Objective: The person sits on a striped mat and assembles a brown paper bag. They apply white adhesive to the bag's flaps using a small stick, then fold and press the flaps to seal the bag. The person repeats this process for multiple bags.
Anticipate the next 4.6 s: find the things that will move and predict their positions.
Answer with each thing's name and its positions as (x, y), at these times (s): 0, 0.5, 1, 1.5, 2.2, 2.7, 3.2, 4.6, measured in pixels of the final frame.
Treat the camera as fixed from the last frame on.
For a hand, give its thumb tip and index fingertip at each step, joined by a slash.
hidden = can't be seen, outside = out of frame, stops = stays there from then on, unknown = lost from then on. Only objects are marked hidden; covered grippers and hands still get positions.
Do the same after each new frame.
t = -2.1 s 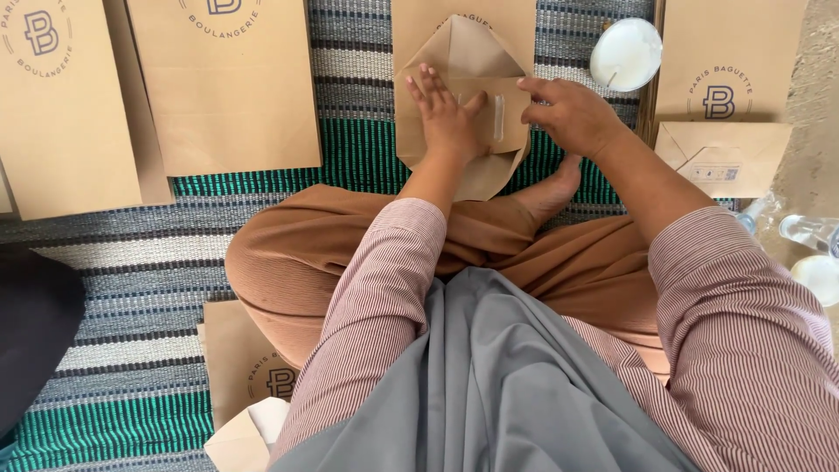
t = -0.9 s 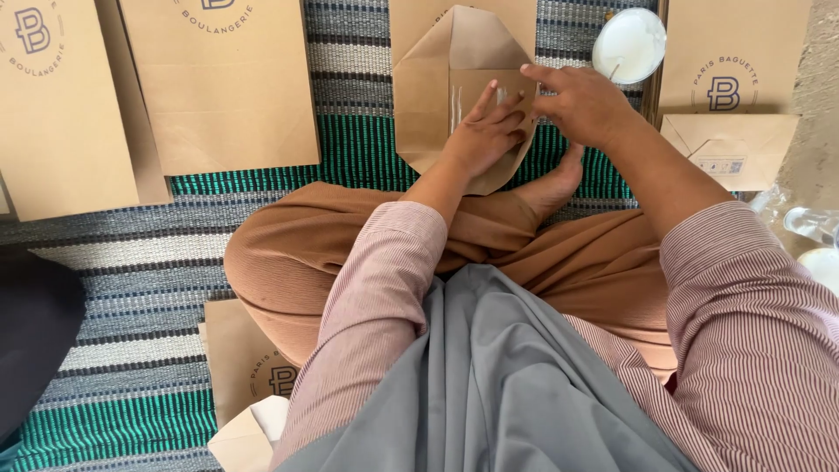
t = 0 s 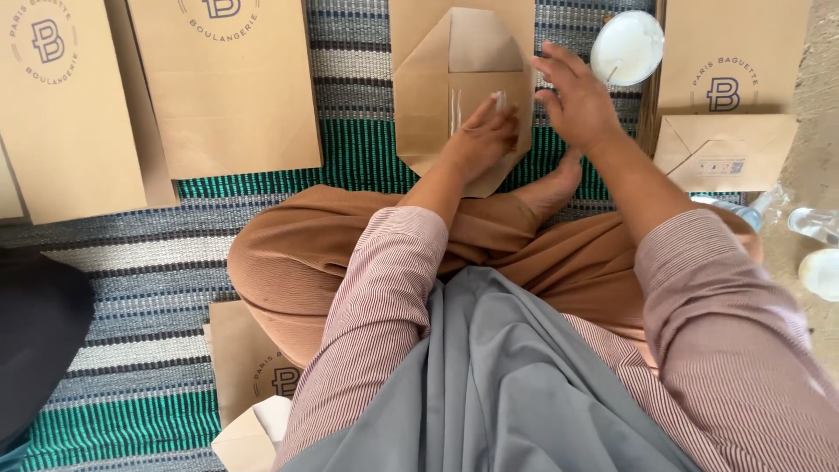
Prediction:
left hand: (501, 144)/(517, 141) (481, 143)/(487, 93) (477, 131)/(475, 92) (438, 111)/(434, 72) (451, 116)/(435, 72) (440, 146)/(433, 71) (422, 159)/(433, 71) (431, 152)/(428, 78)
right hand: (542, 89)/(534, 60) (499, 119)/(513, 77) (481, 121)/(497, 80) (474, 123)/(486, 80) (460, 112)/(480, 67) (454, 118)/(477, 66) (482, 106)/(484, 66) (465, 140)/(477, 87)

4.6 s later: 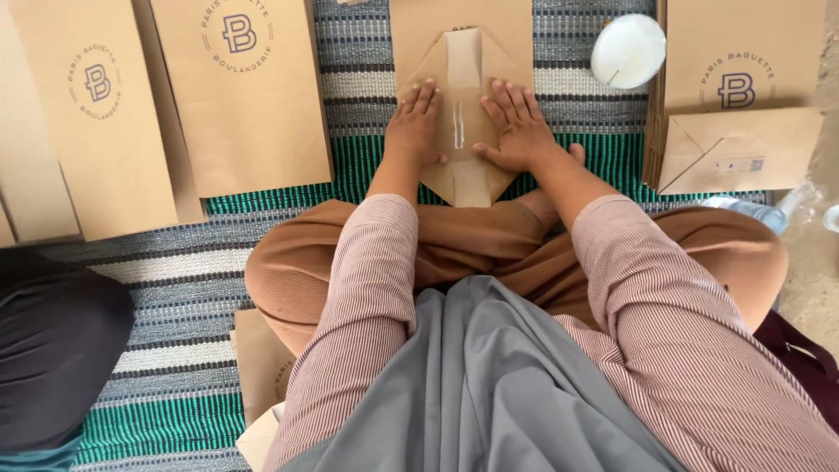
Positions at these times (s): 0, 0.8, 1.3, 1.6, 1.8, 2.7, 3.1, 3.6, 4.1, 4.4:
small thin glue stick: (612, 77) (623, 74) (623, 57) (632, 54) (625, 55) (493, 58) (435, 59) (424, 63) (459, 26) (453, 32)
left hand: (443, 160)/(437, 89) (443, 154)/(440, 90) (475, 117)/(483, 82) (496, 93)/(507, 74) (500, 103)/(507, 67) (472, 113)/(456, 75) (434, 141)/(419, 92) (430, 138)/(422, 94) (421, 139)/(420, 94) (423, 136)/(421, 94)
right hand: (474, 147)/(484, 95) (624, 67)/(621, 61) (629, 56)/(631, 48) (639, 55)/(641, 48) (635, 54)/(636, 47) (651, 34)/(656, 33) (449, 44)/(445, 40) (432, 50)/(431, 46) (476, 14)/(469, 7) (468, 19)/(465, 16)

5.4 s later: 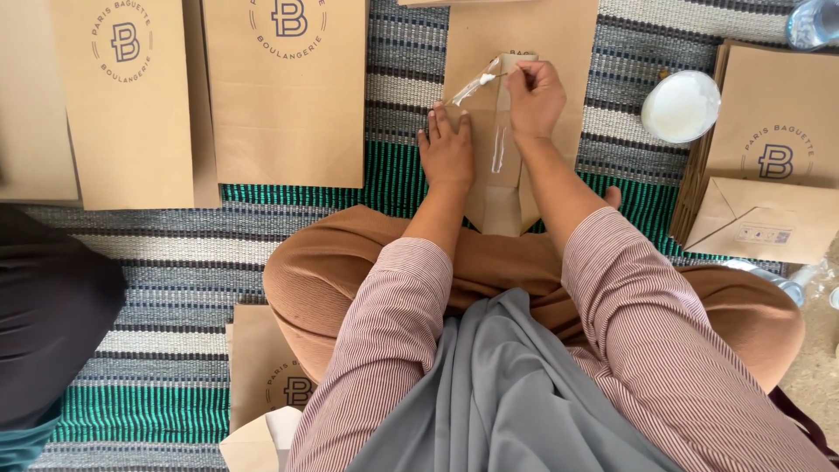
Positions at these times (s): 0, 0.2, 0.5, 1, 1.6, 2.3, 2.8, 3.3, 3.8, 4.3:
small thin glue stick: (501, 75) (482, 87) (512, 61) (512, 57) (522, 61) (533, 56) (536, 50) (540, 52) (512, 50) (557, 59)
right hand: (519, 69)/(517, 65) (492, 81)/(492, 79) (528, 58)/(527, 52) (526, 51)/(526, 48) (537, 55)/(537, 50) (545, 47)/(542, 42) (550, 43)/(539, 38) (555, 47)/(545, 39) (518, 40)/(510, 39) (567, 51)/(561, 47)

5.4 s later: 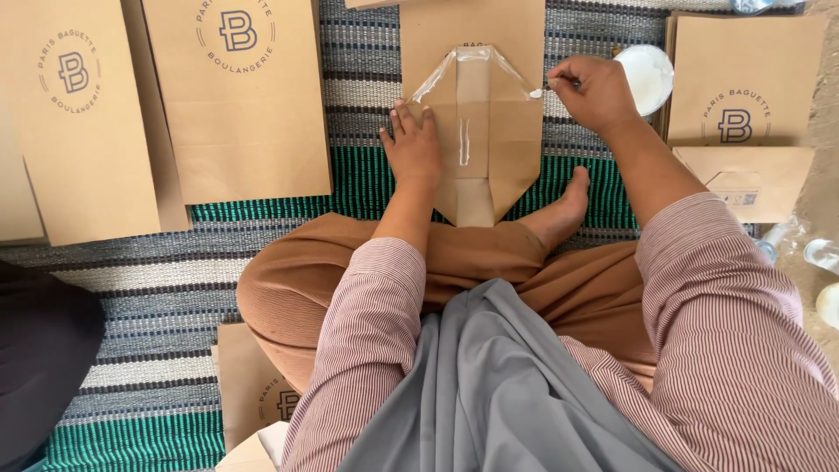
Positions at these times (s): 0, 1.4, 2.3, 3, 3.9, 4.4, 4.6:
small thin glue stick: (547, 89) (547, 93) (558, 45) hidden (647, 117) stops
left hand: (426, 146)/(424, 109) (424, 143)/(424, 111) (426, 155)/(425, 112) (427, 155)/(424, 116) (426, 135)/(443, 114) (413, 116)/(439, 68) (425, 120)/(440, 98)
right hand: (554, 77)/(550, 75) (556, 87)/(551, 83) (571, 37)/(573, 34) (649, 89)/(658, 73) (504, 110)/(506, 62) (501, 115)/(507, 74) (504, 110)/(499, 88)

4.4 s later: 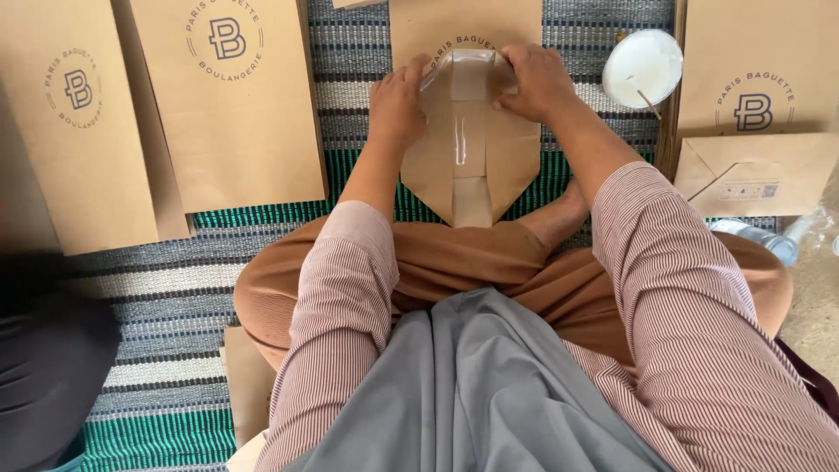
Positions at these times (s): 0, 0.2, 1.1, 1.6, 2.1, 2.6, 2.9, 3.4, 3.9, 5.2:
brown paper bag with folded bottom flaps: (468, 100) (470, 103) (469, 107) (470, 102) (469, 106) (467, 105) (468, 104) (478, 104) (529, 117) (468, 94)
left hand: (404, 110)/(427, 59) (417, 114)/(431, 90) (432, 127)/(444, 107) (438, 111)/(445, 84) (420, 125)/(444, 88) (413, 128)/(441, 66) (412, 128)/(426, 64) (409, 96)/(389, 65) (401, 112)/(450, 134) (450, 192)/(462, 167)
right hand: (496, 105)/(501, 62) (499, 100)/(492, 76) (505, 125)/(494, 116) (508, 121)/(491, 87) (509, 123)/(482, 84) (514, 108)/(490, 80) (535, 108)/(527, 62) (548, 127)/(535, 121) (646, 114)/(630, 97) (573, 121)/(571, 116)

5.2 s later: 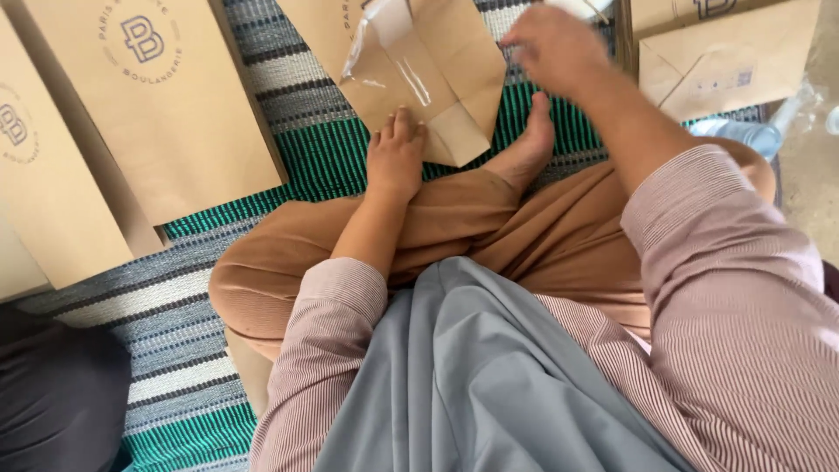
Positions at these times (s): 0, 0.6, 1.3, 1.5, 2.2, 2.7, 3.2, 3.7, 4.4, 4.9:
brown paper bag with folded bottom flaps: (409, 46) (410, 25) (411, 34) (416, 48) (421, 52) (421, 52) (421, 55) (417, 51) stops
small thin glue stick: hidden hidden hidden (500, 37) (393, 129) (402, 136) (442, 141) (411, 127) (461, 136) (466, 140)
left hand: (414, 154)/(421, 126) (424, 170)/(415, 127) (415, 157)/(433, 134) (420, 162)/(432, 127) (392, 146)/(388, 119) (391, 151)/(390, 126) (388, 149)/(391, 125) (389, 151)/(390, 124) (425, 135)/(429, 126) (424, 134)/(429, 127)
right hand: (523, 51)/(522, 45) (593, 0)/(600, 4) outside (520, 18)/(525, 17) (407, 117)/(400, 119) (417, 123)/(410, 125) (459, 133)/(454, 135) (428, 117)/(421, 119) (478, 123)/(476, 129) (481, 134)/(479, 141)

